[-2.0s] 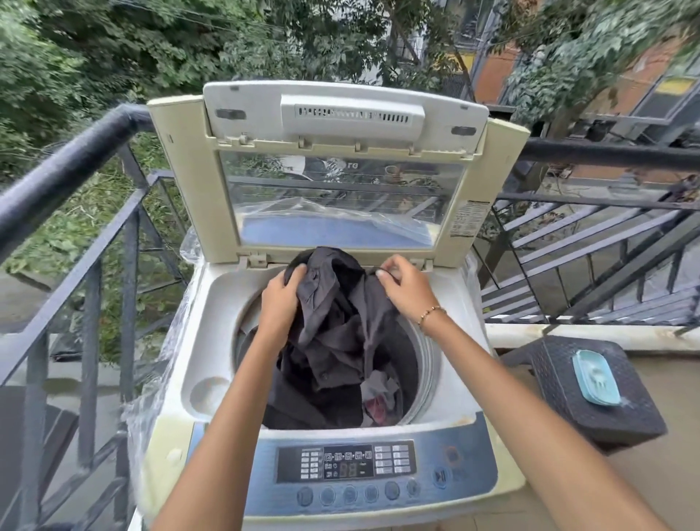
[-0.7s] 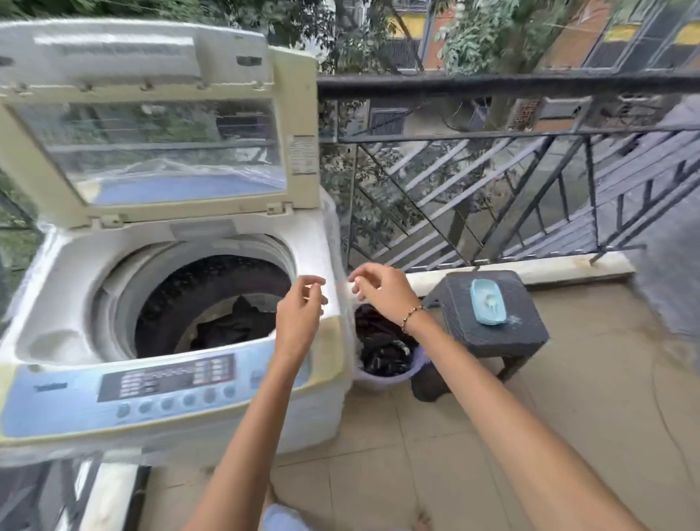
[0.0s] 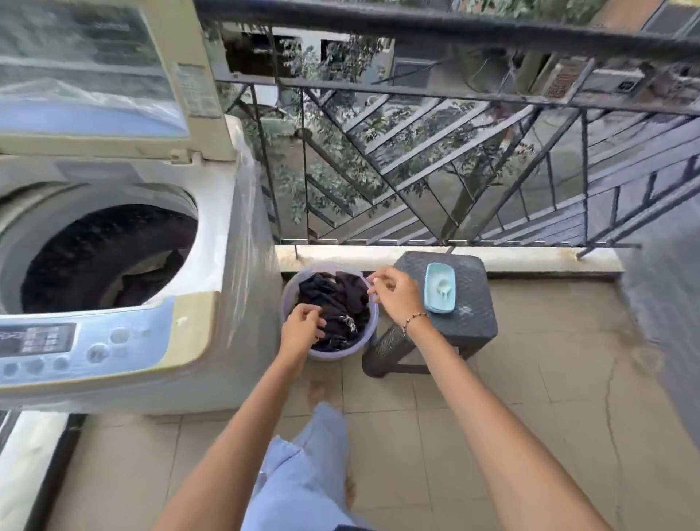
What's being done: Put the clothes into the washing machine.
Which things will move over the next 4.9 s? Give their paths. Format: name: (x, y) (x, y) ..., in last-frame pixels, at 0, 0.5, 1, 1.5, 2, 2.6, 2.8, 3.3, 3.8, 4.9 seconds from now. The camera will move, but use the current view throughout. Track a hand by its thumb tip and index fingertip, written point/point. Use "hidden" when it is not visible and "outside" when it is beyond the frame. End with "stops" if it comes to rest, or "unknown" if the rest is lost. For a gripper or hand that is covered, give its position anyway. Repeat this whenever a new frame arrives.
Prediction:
plain black garment with yellow tag: (341, 291) (341, 291) (341, 291) (328, 298) (324, 311) (322, 301) (331, 280) (363, 236) (360, 210) (172, 204)
left hand: (312, 311)/(321, 312) (321, 297)/(326, 297) (319, 316)/(321, 310) (319, 304)/(321, 306) (321, 314)/(318, 323) (311, 286)/(312, 275) (317, 253)/(325, 258) (348, 186)/(347, 198) (337, 160)/(360, 177) (48, 179)/(60, 189)
right hand: (378, 280)/(369, 283) (369, 274)/(363, 277) (342, 291)/(355, 275) (338, 304)/(345, 293) (322, 319)/(325, 317) (328, 264)/(323, 267) (339, 242)/(341, 245) (385, 207)/(371, 213) (392, 161)/(366, 171) (170, 133)/(152, 136)

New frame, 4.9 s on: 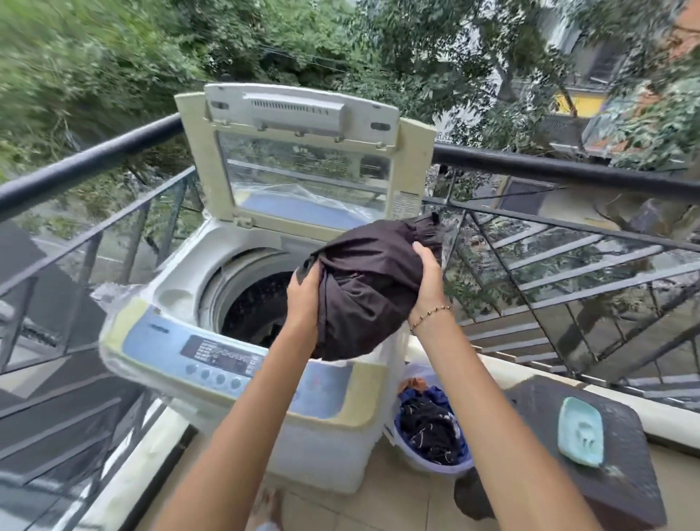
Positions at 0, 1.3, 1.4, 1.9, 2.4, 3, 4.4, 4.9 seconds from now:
plain black garment with yellow tag: (369, 287) (289, 339) stops
left hand: (319, 259)/(315, 265) (258, 289)/(265, 293) (260, 288)/(268, 292) (292, 293)/(301, 292) (428, 367)/(438, 366) (477, 421)/(471, 416) (437, 428)/(436, 403) unknown
right hand: (406, 243)/(393, 243) (291, 299)/(287, 304) (288, 298)/(287, 302) (323, 311)/(319, 309) (455, 385)/(445, 380) (552, 435)/(542, 432) (461, 440)/(459, 446) (473, 391)/(459, 402)

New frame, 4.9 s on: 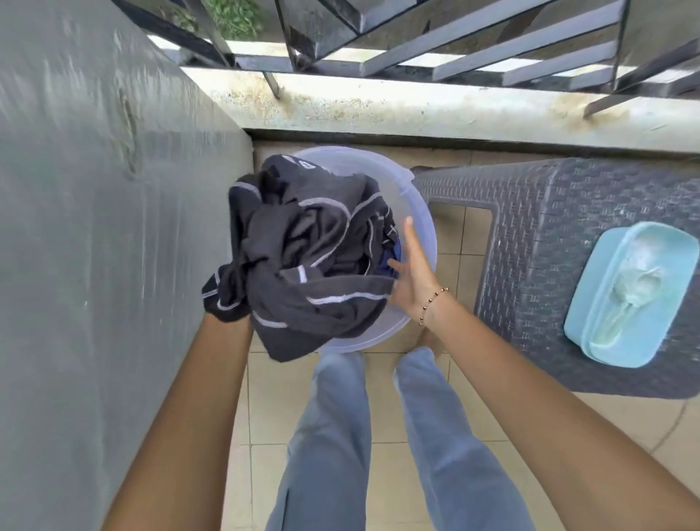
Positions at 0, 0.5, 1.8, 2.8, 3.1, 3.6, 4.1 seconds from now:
right hand: (404, 220)/(377, 236) (374, 239)/(364, 241) unknown

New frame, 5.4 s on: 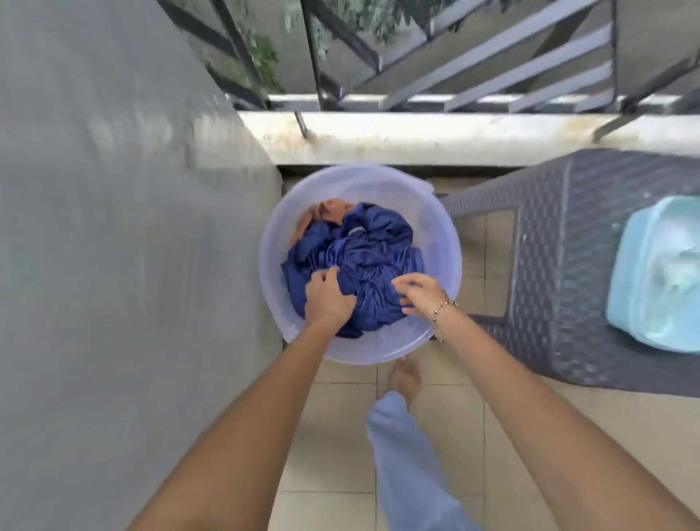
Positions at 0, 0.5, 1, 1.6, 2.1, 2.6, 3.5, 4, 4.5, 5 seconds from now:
blue garment: (355, 266) (357, 266) (357, 286) (353, 281) (348, 350) (353, 311) (404, 212) hidden hidden outside
left hand: (349, 296)/(334, 269) (365, 263)/(359, 275) (331, 247)/(344, 252) (337, 284)/(350, 289) unknown
right hand: (397, 289)/(392, 287) (392, 263)/(381, 280) (406, 275)/(397, 271) (324, 327)/(329, 322) (388, 218)/(373, 237) (419, 255)/(405, 265) (491, 249)/(467, 250) unknown

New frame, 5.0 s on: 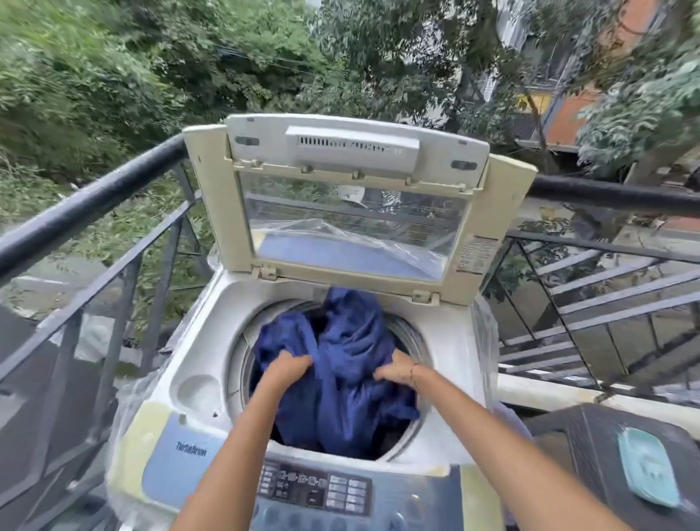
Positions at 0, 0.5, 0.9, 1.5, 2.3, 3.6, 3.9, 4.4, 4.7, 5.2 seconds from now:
blue garment: (337, 372) (344, 402) stops
peach cloth: (500, 472) (500, 472) (500, 472) (500, 472) (465, 452) (525, 429) (602, 422) (638, 398) (647, 412) (638, 387)
left hand: (313, 354)/(298, 356) (356, 357)/(357, 364) (491, 366)/(483, 351) (550, 430)/(544, 423) (462, 473)/(436, 444) (551, 455)/(530, 415) (567, 389)/(583, 382) (627, 409)/(562, 322) (582, 305)/(557, 291) (571, 355)/(544, 326)
right hand: (376, 375)/(369, 362) (384, 373)/(375, 369) (522, 357)/(515, 347) (561, 421)/(553, 416) (488, 475)/(489, 471) (545, 432)/(539, 428) (590, 428)/(581, 385) (659, 372)/(640, 357) (671, 356)/(662, 331) (621, 346)/(628, 339)

